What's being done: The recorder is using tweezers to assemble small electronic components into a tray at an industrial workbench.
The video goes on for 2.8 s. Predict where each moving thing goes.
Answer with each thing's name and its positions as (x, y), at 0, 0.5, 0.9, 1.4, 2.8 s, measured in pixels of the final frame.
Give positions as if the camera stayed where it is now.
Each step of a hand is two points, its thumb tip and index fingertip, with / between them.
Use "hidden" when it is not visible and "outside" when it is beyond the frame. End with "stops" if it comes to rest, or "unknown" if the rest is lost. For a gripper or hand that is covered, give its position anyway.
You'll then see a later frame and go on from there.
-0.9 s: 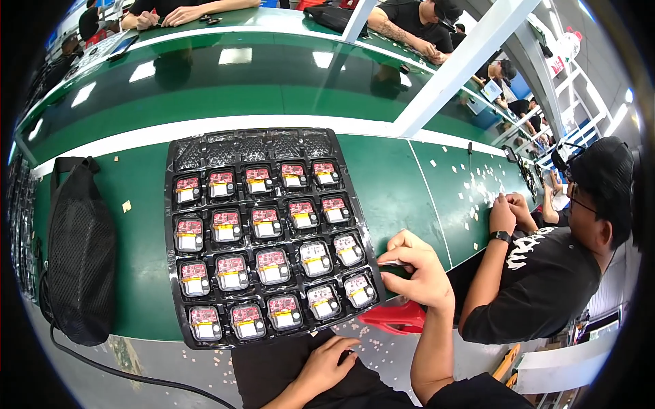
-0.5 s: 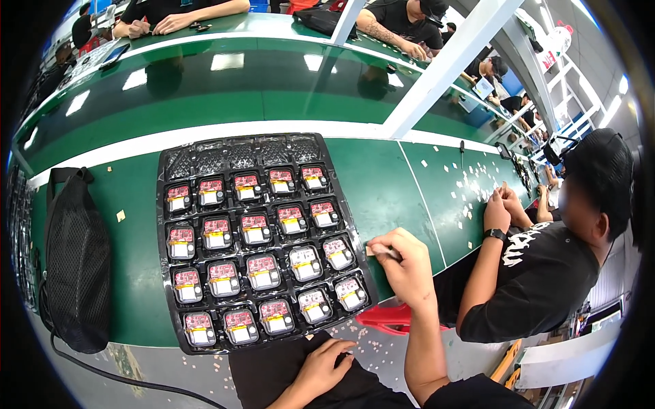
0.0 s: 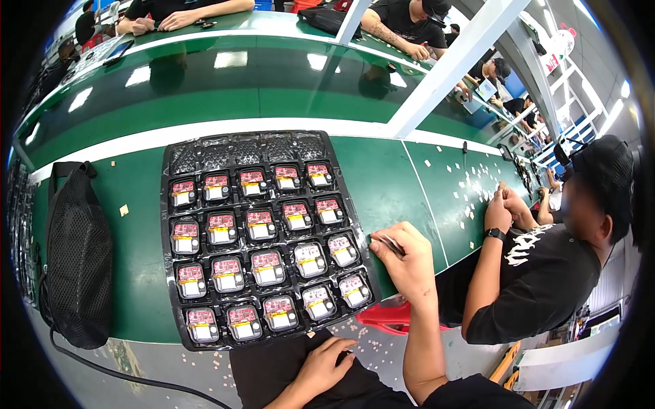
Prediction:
black metal tweezers: (391, 245) (399, 247) (405, 249) (404, 253) (401, 208)
right hand: (372, 247)/(375, 233) (384, 241)/(387, 235) (389, 241)/(392, 236) (386, 244)/(389, 240) (396, 207)/(411, 196)

